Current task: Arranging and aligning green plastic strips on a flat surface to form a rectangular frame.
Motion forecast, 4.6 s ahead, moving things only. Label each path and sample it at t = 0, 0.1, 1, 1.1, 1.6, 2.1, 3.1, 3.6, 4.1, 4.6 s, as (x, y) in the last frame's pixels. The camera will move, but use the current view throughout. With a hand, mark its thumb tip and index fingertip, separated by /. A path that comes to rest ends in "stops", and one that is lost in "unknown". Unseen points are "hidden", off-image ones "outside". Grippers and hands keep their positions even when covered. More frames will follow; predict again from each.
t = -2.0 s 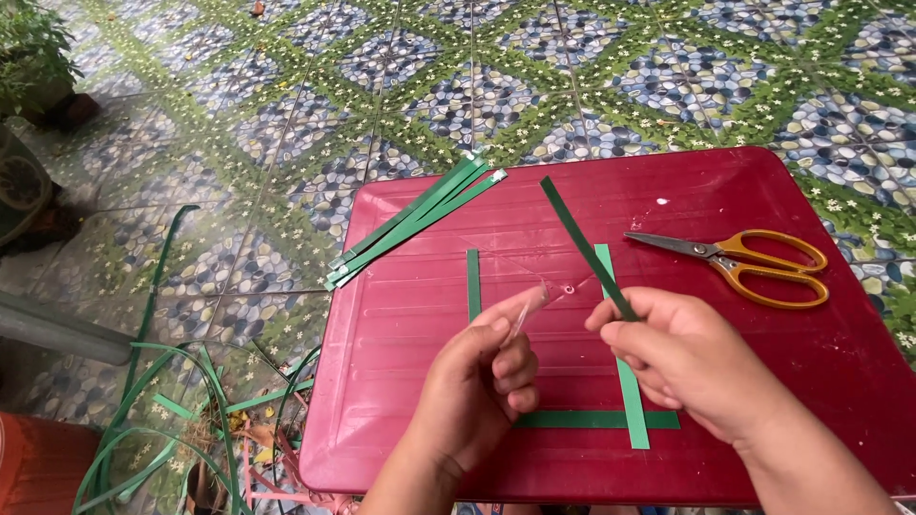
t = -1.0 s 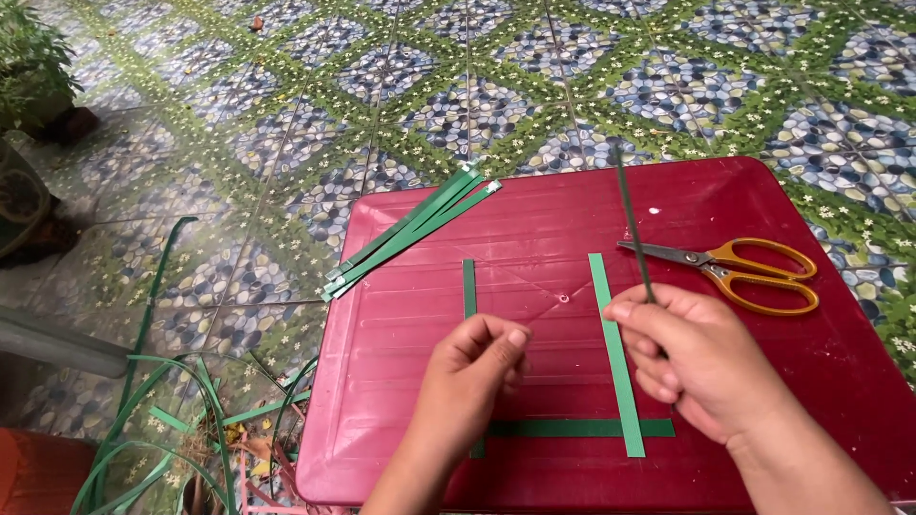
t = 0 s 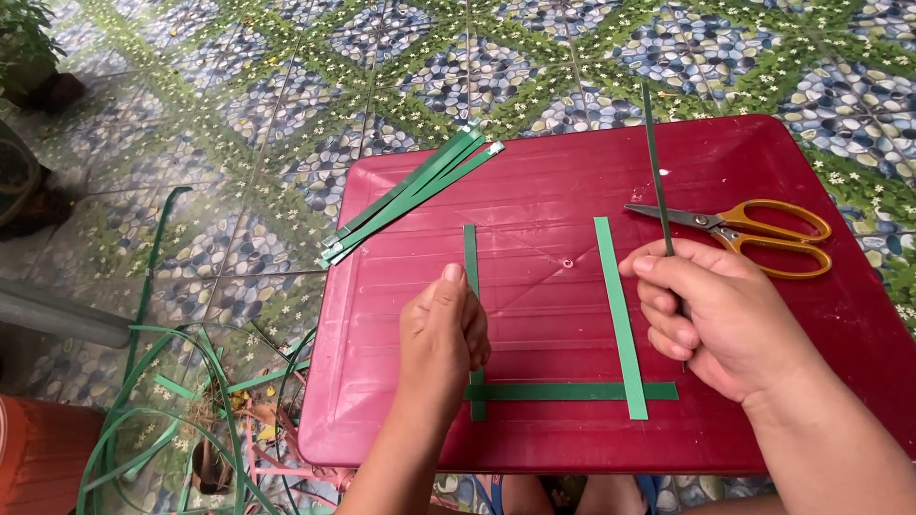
dark green plastic strip: (666, 229) (666, 229) (662, 230) (661, 230) (661, 235) (656, 238) (621, 324) (621, 329) (618, 332) (612, 334)
left hand: (457, 267)/(459, 325) (457, 268)/(500, 305) (464, 270)/(508, 295) (467, 306)/(505, 284) (536, 311)/(507, 336) (510, 301)/(522, 285) (539, 302)/(526, 298) (523, 293)/(520, 303) (517, 289)/(517, 305) (518, 295)/(510, 305)
right hand: (639, 262)/(627, 270) (639, 262)/(627, 271) (638, 265)/(625, 271) (638, 265)/(625, 274) (635, 268)/(622, 278) (631, 271)/(618, 279) (586, 327)/(592, 361) (582, 322)/(576, 337) (577, 323)/(561, 316) (572, 327)/(549, 317)

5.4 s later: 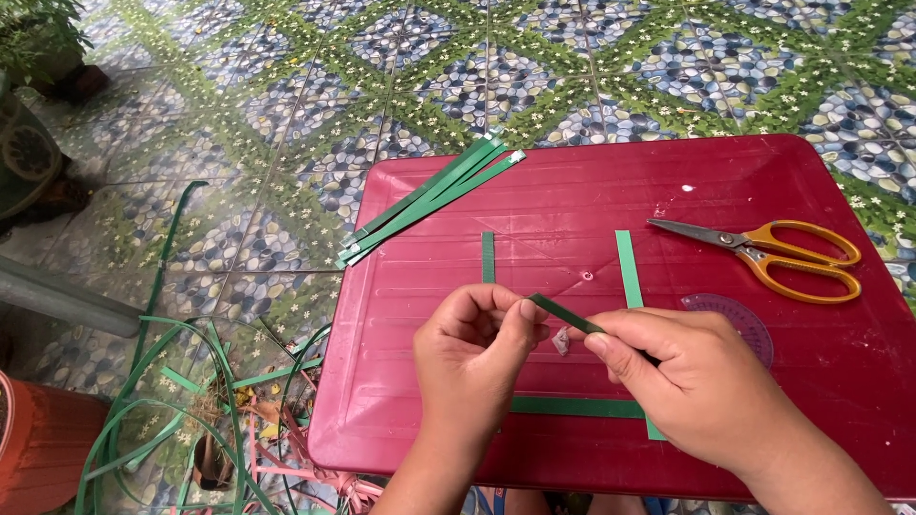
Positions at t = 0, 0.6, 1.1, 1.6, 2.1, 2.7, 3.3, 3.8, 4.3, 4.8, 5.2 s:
dark green plastic strip: (635, 352) (632, 351) (607, 405) (614, 352) (634, 345) (626, 357) (615, 364) (620, 381) (593, 348) stops
left hand: (531, 302)/(527, 314) (527, 301)/(524, 320) (572, 332)/(588, 300) (543, 312)/(529, 293) (530, 302)/(527, 289) (517, 298)/(522, 307) (507, 301)/(509, 313) (550, 309)/(545, 318) (556, 319)/(550, 340) (551, 321)/(536, 315) (563, 341)/(471, 232)
right hand: (590, 343)/(567, 342) (590, 341)/(573, 346) (580, 368)/(565, 405) (596, 357)/(634, 409) (612, 343)/(584, 352) (602, 344)/(585, 371) (591, 348)/(569, 375) (600, 383)/(573, 394) (596, 359)/(590, 392) (592, 357)/(573, 381) (593, 361)/(576, 388)

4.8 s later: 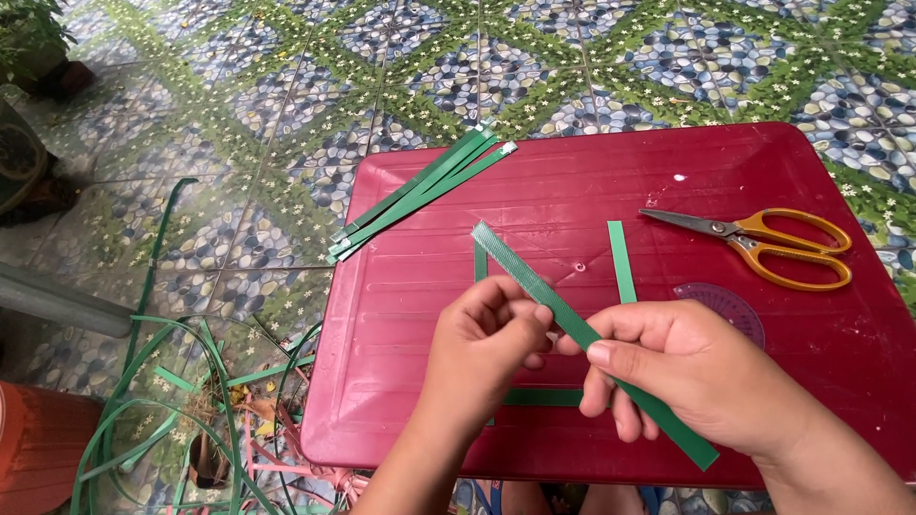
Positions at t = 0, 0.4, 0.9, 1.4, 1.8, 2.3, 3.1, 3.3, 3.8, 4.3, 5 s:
dark green plastic strip: (591, 343) (585, 342) (603, 351) (632, 282) (605, 301) (587, 316) (595, 309) (593, 311) (589, 317) (592, 315) (599, 303)
left hand: (544, 314)/(529, 307) (556, 334)/(462, 225) (537, 319)/(522, 256) (587, 340)/(592, 353) (570, 338)/(569, 333) (550, 342)/(548, 357) (559, 344)/(553, 363) (559, 347)/(546, 370) (557, 354)/(547, 373) (556, 353)/(551, 364) (561, 350)/(565, 356)
right hand: (586, 349)/(567, 373) (587, 352)/(570, 380) (608, 346)/(571, 370) (620, 298)/(601, 295) (594, 320)/(590, 337) (578, 334)/(584, 360) (583, 332)/(592, 360) (583, 335)/(593, 366) (581, 336)/(593, 367) (584, 333)/(592, 365) (593, 325)/(580, 341)

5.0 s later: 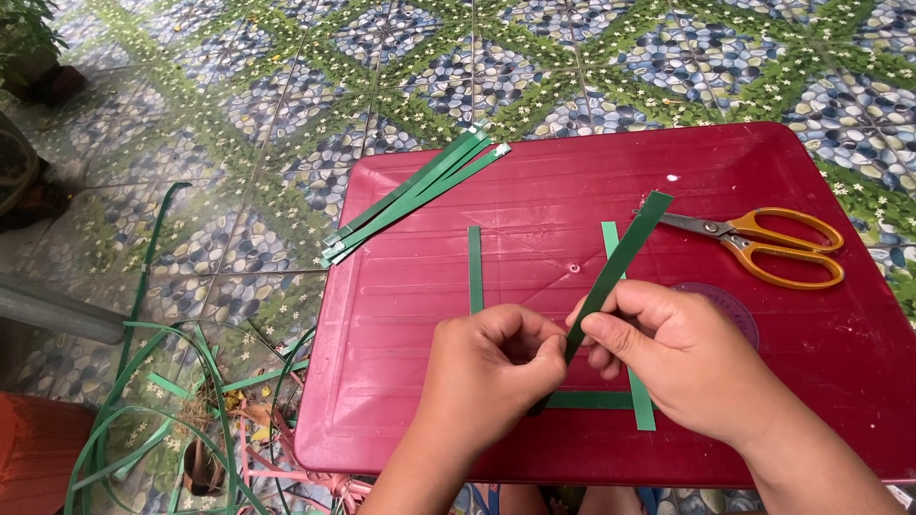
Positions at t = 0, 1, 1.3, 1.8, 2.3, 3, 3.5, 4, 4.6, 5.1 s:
dark green plastic strip: (594, 302) (580, 314) (580, 313) (579, 313) (581, 309) (595, 305) (606, 301) (629, 306) (662, 315) (645, 316)
left hand: (557, 349)/(560, 355) (550, 356)/(552, 361) (551, 354)/(548, 361) (549, 358)/(546, 365) (542, 355)/(542, 358) (538, 346)/(539, 350) (557, 323)/(551, 339) (524, 309)/(528, 330) (577, 333)/(561, 294) (549, 311)/(545, 306)
right hand: (588, 324)/(575, 340) (576, 333)/(602, 367) (575, 334)/(603, 365) (574, 334)/(602, 368) (576, 334)/(569, 350) (580, 328)/(564, 318) (589, 323)/(572, 310) (596, 318)/(581, 322) (604, 341)/(604, 303) (602, 320)/(592, 311)

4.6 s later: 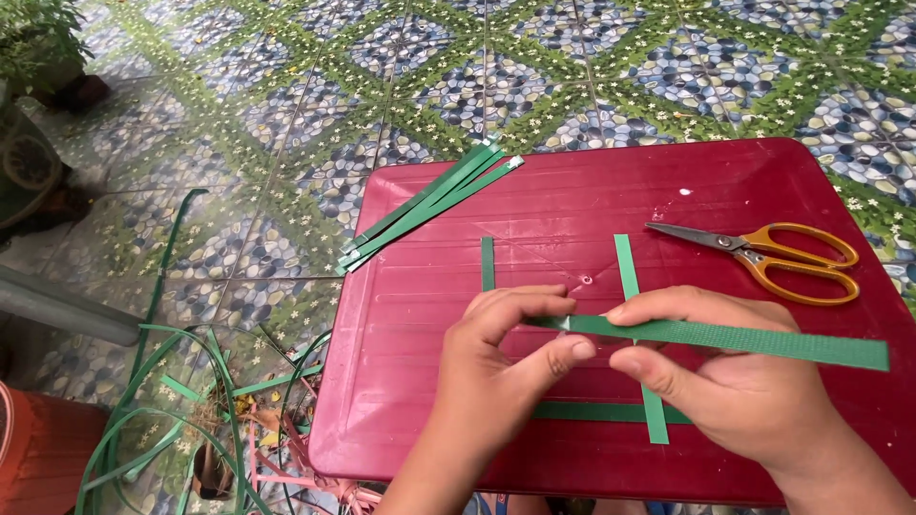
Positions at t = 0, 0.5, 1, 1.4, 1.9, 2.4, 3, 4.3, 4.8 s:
dark green plastic strip: (673, 332) (656, 332) (670, 304) (679, 289) (723, 271) (736, 266) (697, 343) stops
piece of clear tape: (558, 322) (543, 312) (530, 303) (505, 292) (414, 265) (435, 289) hidden hidden hidden
left hand: (588, 348)/(572, 310) (560, 325)/(555, 320) (513, 297)/(516, 303) (481, 285)/(485, 295) (394, 266)/(402, 272) (419, 270)/(434, 262) (455, 304)/(464, 270) (547, 344)/(539, 342) (539, 324)/(531, 329)
right hand: (615, 356)/(615, 318) (612, 336)/(603, 326) (638, 297)/(614, 294) (663, 285)/(635, 279) (699, 270)/(677, 258) (750, 237)/(721, 241) (668, 311)/(687, 307) (726, 287)/(723, 302) (627, 355)/(656, 327)

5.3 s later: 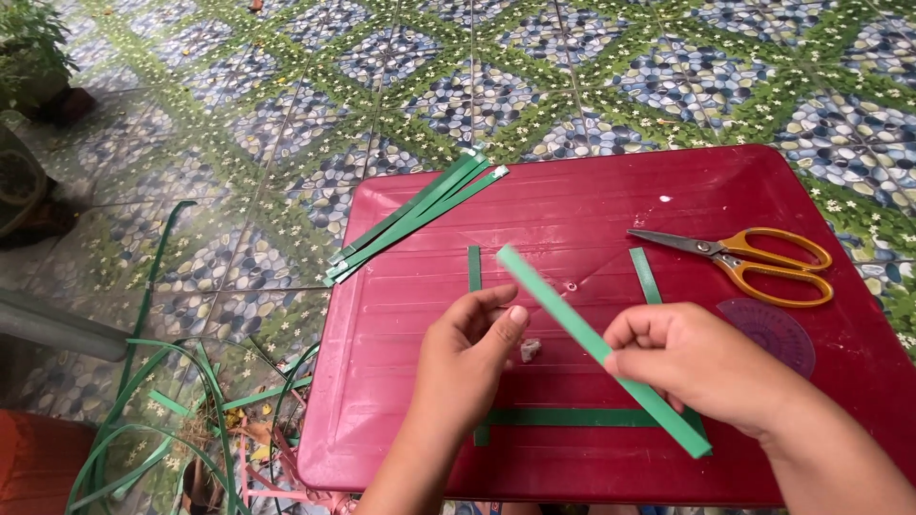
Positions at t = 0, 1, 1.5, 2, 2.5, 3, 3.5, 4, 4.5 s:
light green plastic strip: (603, 352) (618, 400) (611, 401) (609, 406) stops
left hand: (521, 311)/(517, 293) (536, 320)/(528, 334) (536, 318)/(528, 338) (532, 320)/(527, 340) (507, 308)/(502, 319) (524, 316)/(519, 331) (524, 316)/(519, 334) (518, 318)/(519, 335) (524, 312)/(526, 315)
right hand: (609, 363)/(609, 375) (572, 361)/(570, 385) (567, 360)/(571, 388) (568, 364)/(565, 389) (564, 374)/(561, 395) (561, 368)/(573, 402) (562, 368)/(574, 403) (561, 368)/(579, 402) (564, 360)/(581, 397)

